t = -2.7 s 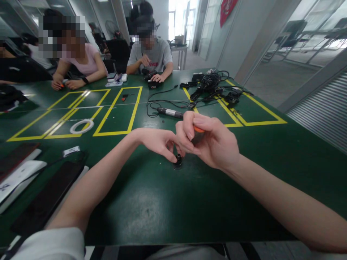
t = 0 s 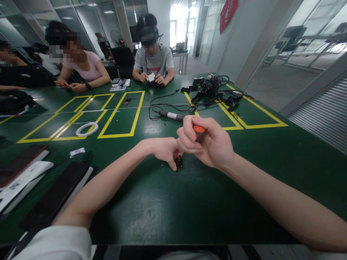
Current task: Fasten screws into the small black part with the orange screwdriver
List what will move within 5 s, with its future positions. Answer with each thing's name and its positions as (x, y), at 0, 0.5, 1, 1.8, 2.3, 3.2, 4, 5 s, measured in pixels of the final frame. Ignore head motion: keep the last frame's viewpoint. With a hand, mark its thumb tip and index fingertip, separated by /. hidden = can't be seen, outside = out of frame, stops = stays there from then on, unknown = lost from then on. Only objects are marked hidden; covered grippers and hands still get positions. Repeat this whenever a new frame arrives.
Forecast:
orange and black screwdriver: (198, 131) (200, 141) (200, 135) (200, 137) (202, 134) (198, 140) (195, 142) (197, 136)
right hand: (191, 119)/(196, 139) (197, 129)/(195, 145) (199, 122)/(195, 137) (195, 120)/(193, 136) (192, 110)/(199, 132) (190, 123)/(197, 140) (189, 127)/(192, 136) (194, 122)/(195, 138)

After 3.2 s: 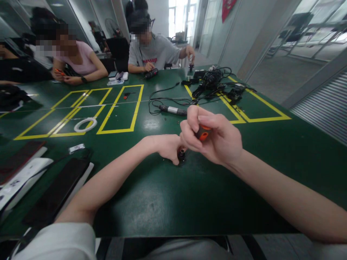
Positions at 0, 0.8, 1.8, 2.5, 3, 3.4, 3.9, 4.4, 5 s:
orange and black screwdriver: (203, 133) (200, 135) (202, 129) (205, 127) (205, 130) (203, 125) (199, 127) (203, 128) (203, 131)
right hand: (195, 115)/(202, 132) (194, 119)/(197, 128) (199, 114)/(200, 131) (201, 107)/(202, 131) (202, 108)/(202, 132) (193, 107)/(203, 132) (191, 107)/(197, 138) (193, 110)/(200, 136) (198, 104)/(199, 131)

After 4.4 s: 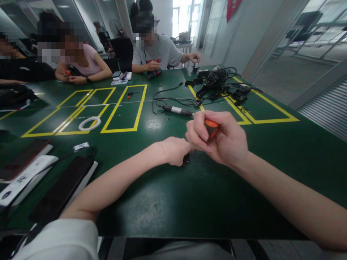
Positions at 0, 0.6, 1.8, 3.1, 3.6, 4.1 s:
orange and black screwdriver: (210, 129) (210, 131) (209, 134) (210, 136) (210, 134) (214, 132)
right hand: (200, 109)/(207, 136) (206, 103)/(206, 131) (212, 105)/(203, 136) (213, 112)/(207, 136) (208, 113)/(205, 132) (198, 131)/(205, 135)

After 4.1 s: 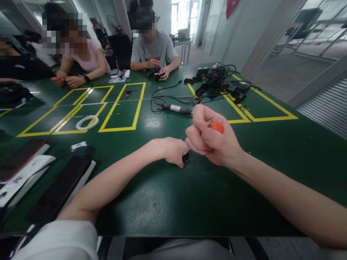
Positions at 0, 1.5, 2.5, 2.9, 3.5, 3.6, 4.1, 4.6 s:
orange and black screwdriver: (214, 130) (200, 133) (200, 134) (200, 134) (196, 134) (198, 136) (198, 134) (199, 133)
right hand: (198, 130)/(204, 133) (190, 151)/(188, 145) (189, 152)/(189, 149) (189, 153)/(189, 150) (190, 155)/(191, 151) (192, 156)/(190, 152) (193, 158)/(191, 153) (191, 155)/(186, 147)

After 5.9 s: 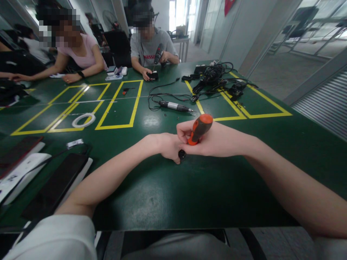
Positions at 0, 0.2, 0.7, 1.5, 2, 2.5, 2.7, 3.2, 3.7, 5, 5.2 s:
orange and black screwdriver: (199, 131) (196, 131) (196, 131) (199, 129) (196, 134) (195, 132) (192, 131) (196, 131) (192, 130) (199, 134) (201, 140)

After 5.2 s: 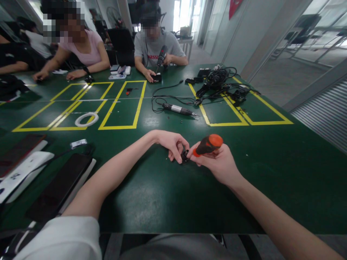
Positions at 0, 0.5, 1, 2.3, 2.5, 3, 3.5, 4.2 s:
orange and black screwdriver: (206, 147) (211, 148) (208, 148) (206, 143) (209, 141) (207, 136) (207, 141) (203, 139)
right hand: (186, 160)/(193, 156) (188, 160)/(194, 157) (188, 160)/(192, 157) (191, 155)/(188, 152) (192, 157)/(188, 148) (193, 152)/(187, 144) (189, 155)/(191, 150) (192, 153)/(190, 155)

